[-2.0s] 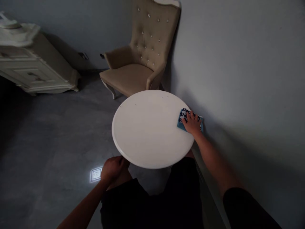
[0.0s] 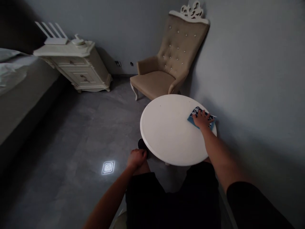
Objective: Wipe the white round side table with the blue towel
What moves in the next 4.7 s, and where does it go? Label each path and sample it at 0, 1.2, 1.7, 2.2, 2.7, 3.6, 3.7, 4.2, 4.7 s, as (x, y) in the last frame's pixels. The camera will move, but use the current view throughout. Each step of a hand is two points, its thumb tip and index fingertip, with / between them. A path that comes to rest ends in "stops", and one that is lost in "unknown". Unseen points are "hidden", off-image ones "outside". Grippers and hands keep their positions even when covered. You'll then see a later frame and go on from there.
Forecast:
blue patterned towel: (202, 119) (211, 123) (153, 127) (197, 132) (182, 134) (212, 145) (206, 147) (161, 153) (205, 150)
left hand: (146, 151)/(145, 155) (146, 150)/(144, 155) (144, 151)/(142, 154) (146, 151)/(143, 154) (146, 150)/(144, 154) (146, 152)/(144, 155) (145, 153)/(144, 155) (147, 158)/(146, 158) (146, 153)/(145, 156)
right hand: (195, 114)/(200, 111) (208, 121)/(212, 116) (144, 129)/(147, 119) (187, 131)/(190, 123) (172, 134)/(175, 125) (208, 144)/(208, 136) (198, 149)/(197, 138) (149, 161)/(146, 145) (201, 153)/(202, 142)

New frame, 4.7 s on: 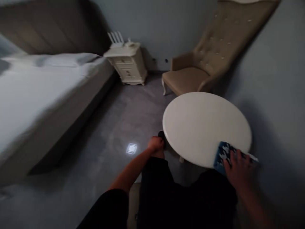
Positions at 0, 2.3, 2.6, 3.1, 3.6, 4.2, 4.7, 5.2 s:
blue patterned towel: (231, 159) (246, 136) (231, 159) (191, 152) (169, 119) (189, 95) (224, 102) (221, 125)
left hand: (165, 142)/(163, 144) (168, 139)/(165, 143) (168, 140)/(165, 144) (165, 140)/(164, 144) (162, 140)/(163, 142) (160, 138)/(161, 141) (163, 137)/(163, 141) (166, 138)/(164, 143)
right hand: (225, 160)/(229, 150) (246, 137)/(257, 133) (225, 160)/(233, 151) (180, 159)/(178, 147) (161, 122)/(160, 117) (182, 90)/(185, 93) (223, 94)/(226, 97) unknown

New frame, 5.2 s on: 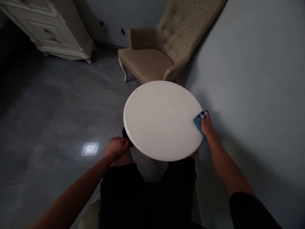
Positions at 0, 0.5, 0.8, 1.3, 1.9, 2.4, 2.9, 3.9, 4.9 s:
blue patterned towel: (183, 117) (181, 153) (152, 149) (128, 108) (165, 84) (194, 105) (200, 133) (132, 126) (180, 90)

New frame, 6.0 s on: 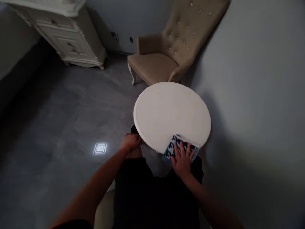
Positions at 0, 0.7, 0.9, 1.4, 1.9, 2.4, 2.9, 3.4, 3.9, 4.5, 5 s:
blue patterned towel: (181, 149) (140, 108) (143, 96) (177, 87) (202, 108) (201, 139) (160, 144) (138, 111) (161, 85) (199, 102) (203, 132)
left hand: (141, 137)/(138, 140) (135, 138)/(135, 141) (134, 137)/(135, 139) (133, 136)/(134, 138) (136, 135)/(135, 140) (143, 137)/(139, 140) (139, 138)/(137, 141) (131, 140)/(133, 141) (129, 138)/(130, 140) (133, 135)/(135, 137) (140, 136)/(137, 141)
right hand: (172, 156)/(173, 144) (130, 111)/(129, 106) (133, 94)/(135, 94) (172, 80)/(174, 83) (202, 101)/(204, 103) (200, 139)/(206, 131) (149, 155)/(146, 144) (126, 114)/(127, 111) (153, 77)/(156, 82) (199, 93)/(200, 96) (202, 131)/(208, 125)

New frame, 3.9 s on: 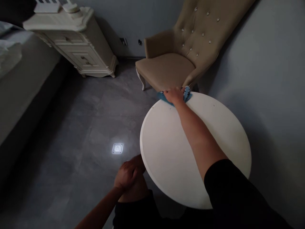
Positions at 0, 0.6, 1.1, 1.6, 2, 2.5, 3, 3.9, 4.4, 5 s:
blue patterned towel: (175, 96) (230, 117) (241, 170) (180, 182) (148, 137) (173, 97) (226, 113) (209, 193) (239, 149) (220, 189)
left hand: (137, 168)/(139, 169) (142, 166)/(144, 165) (149, 168)/(147, 171) (147, 169)/(145, 172) (140, 171)/(142, 170) (138, 167)/(141, 168) (145, 165)/(145, 167) (147, 174)/(146, 175) (146, 169)/(145, 172) (145, 175)/(147, 175)
right hand: (164, 89)/(168, 92) (232, 106)/(230, 108) (240, 169)/(249, 158) (163, 193)/(165, 173) (134, 143)/(135, 131) (163, 90)/(167, 93) (223, 103)/(225, 103) (195, 192)/(200, 172) (228, 145)/(231, 134) (200, 204)/(202, 178)

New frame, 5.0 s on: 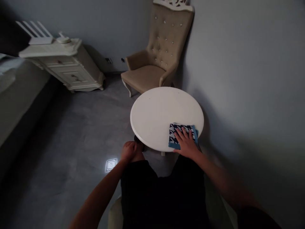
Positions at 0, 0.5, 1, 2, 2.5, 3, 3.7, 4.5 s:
blue patterned towel: (183, 136) (178, 143) (176, 159) (169, 155) (171, 157) (169, 152) (168, 155) (179, 139)
left hand: (136, 144)/(138, 147) (148, 147)/(148, 142) (157, 159)/(154, 143) (159, 162)/(155, 152) (162, 170)/(156, 154) (156, 157)/(155, 154) (151, 140)/(157, 142) (161, 140)/(159, 134)
right hand: (174, 150)/(172, 133) (181, 153)/(176, 141) (188, 154)/(183, 149) (182, 154)/(182, 154) (183, 153)/(184, 154) (181, 152)/(184, 151) (180, 141)/(178, 140) (189, 135)/(189, 131)

